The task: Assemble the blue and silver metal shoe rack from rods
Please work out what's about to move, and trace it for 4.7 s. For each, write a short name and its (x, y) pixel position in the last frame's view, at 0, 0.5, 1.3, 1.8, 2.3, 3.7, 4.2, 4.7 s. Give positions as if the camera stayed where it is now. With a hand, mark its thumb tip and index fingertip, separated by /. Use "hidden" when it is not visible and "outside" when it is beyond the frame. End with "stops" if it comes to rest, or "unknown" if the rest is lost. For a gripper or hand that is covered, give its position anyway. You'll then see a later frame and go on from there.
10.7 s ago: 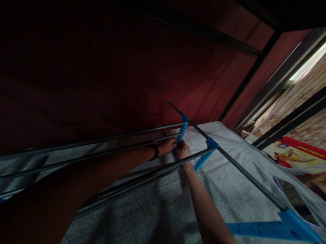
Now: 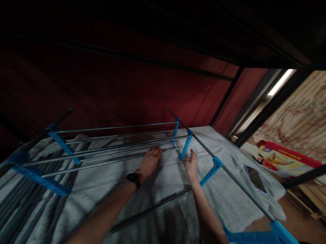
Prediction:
partly assembled blue and silver shoe rack: (130, 145) (128, 147) (124, 150) stops
left hand: (155, 158)/(162, 151) (163, 153)/(168, 151) (169, 152)/(173, 150) (176, 151)/(176, 151) unknown
right hand: (187, 158)/(190, 150) (186, 150)/(185, 149) (185, 148)/(185, 146) stops

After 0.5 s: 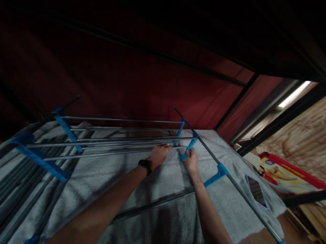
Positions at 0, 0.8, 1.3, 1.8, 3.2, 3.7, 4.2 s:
left hand: (164, 151)/(170, 150) (170, 152)/(174, 150) (177, 151)/(178, 151) unknown

